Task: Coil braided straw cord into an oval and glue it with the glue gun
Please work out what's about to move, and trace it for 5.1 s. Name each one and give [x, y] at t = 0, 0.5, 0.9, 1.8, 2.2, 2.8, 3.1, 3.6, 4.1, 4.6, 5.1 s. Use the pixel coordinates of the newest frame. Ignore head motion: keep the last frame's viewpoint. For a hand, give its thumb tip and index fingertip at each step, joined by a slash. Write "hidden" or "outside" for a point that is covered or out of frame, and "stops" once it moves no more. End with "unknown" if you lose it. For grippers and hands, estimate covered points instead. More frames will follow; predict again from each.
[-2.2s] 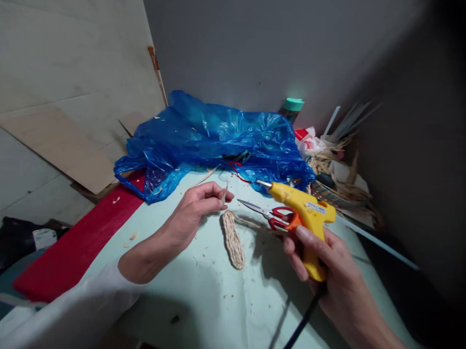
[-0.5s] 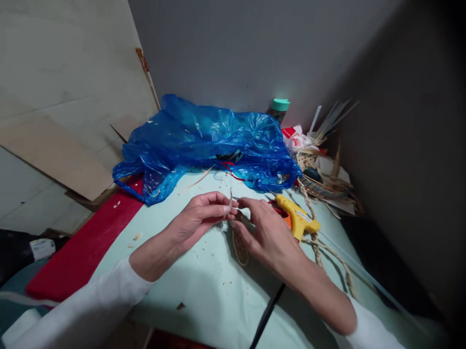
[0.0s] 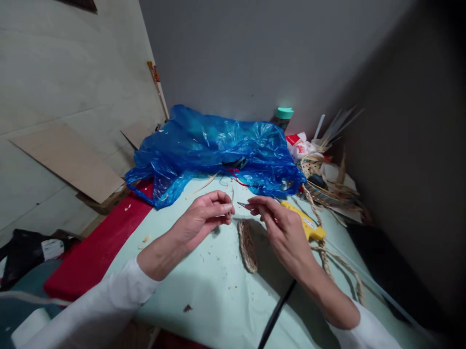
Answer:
thin straw scrap: [232, 199] [237, 212] [220, 197] hidden hidden hidden hidden hidden hidden hidden hidden
left hand: [235, 207]/[230, 205] [244, 210]/[237, 213] [229, 200]/[226, 207] [167, 175]/[168, 183] [184, 173]/[185, 178] [206, 190]/[206, 189] [207, 193]/[206, 192] [217, 203]/[208, 203] [223, 207]/[201, 218] [237, 219]/[231, 228] [243, 222]/[220, 234]
right hand: [255, 208]/[244, 205] [237, 215]/[235, 227] [218, 193]/[222, 211] [184, 267]/[174, 236] outside [206, 217]/[214, 200] [143, 343]/[154, 295] outside/[133, 338] [265, 279]/[248, 262] [348, 279]/[319, 264] [347, 261]/[323, 247]

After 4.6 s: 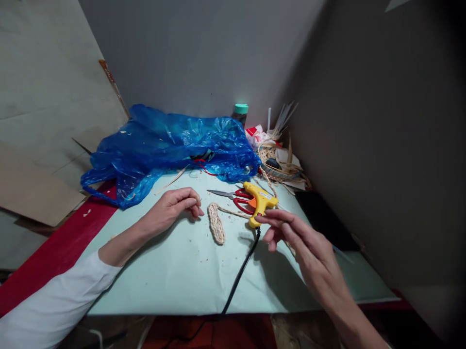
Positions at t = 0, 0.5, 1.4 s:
long translucent glue stick: [301, 229] [301, 229] [328, 245]
left hand: [202, 199]/[198, 209] [208, 201]/[188, 215] [204, 204]/[207, 203]
right hand: [282, 223]/[266, 219] [283, 212]/[272, 210] [256, 205]/[269, 206]

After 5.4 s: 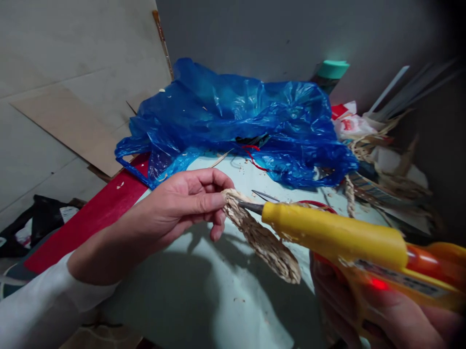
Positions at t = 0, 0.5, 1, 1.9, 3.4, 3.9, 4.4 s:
yellow glue gun: hidden [370, 261] [358, 239] [323, 238] [282, 223] [285, 225] [286, 228]
braided straw oval coil: [264, 240] [263, 241] [244, 221] stops
long translucent glue stick: hidden hidden outside hidden [364, 264] [365, 271] [367, 277]
left hand: [232, 199]/[231, 196] [234, 200]/[232, 194] [233, 196]/[233, 193] [315, 261]/[308, 232] [293, 242]/[296, 231] [300, 250]/[293, 221] [304, 256]/[295, 239]

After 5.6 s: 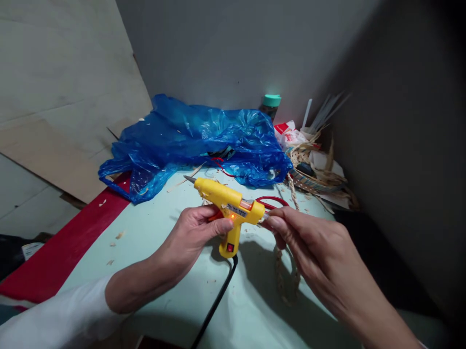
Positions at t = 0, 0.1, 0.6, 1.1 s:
yellow glue gun: [232, 206] [229, 201] [225, 196] [295, 184]
long translucent glue stick: [267, 217] [268, 209] [333, 252] [393, 216]
left hand: [239, 219]/[240, 217] [236, 214]/[239, 210] [233, 208]/[241, 203] [202, 197]/[205, 189]
right hand: [273, 219]/[273, 232] [282, 218]/[275, 211] [232, 237]/[231, 223] [279, 193]/[275, 191]

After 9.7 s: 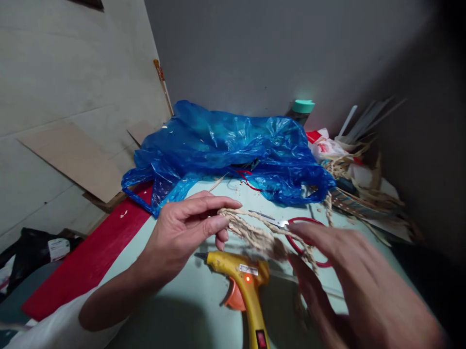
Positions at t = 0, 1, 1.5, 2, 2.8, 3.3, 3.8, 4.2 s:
braided straw oval coil: [253, 234] [266, 267] [264, 270] [269, 273] [270, 277] [269, 277] [271, 268] [269, 270]
left hand: [232, 216]/[242, 208] [243, 232]/[250, 229] [247, 235]/[250, 233] [248, 238]/[251, 239] [258, 269]/[259, 254] [252, 265]/[258, 258] [246, 256]/[254, 251] [247, 260]/[255, 254]
right hand: [299, 266]/[292, 243] [306, 279]/[273, 258] [279, 285]/[271, 261] [271, 279]/[275, 273] [271, 285]/[274, 279] [270, 288]/[275, 280] [288, 281]/[283, 245] [271, 281]/[275, 253]

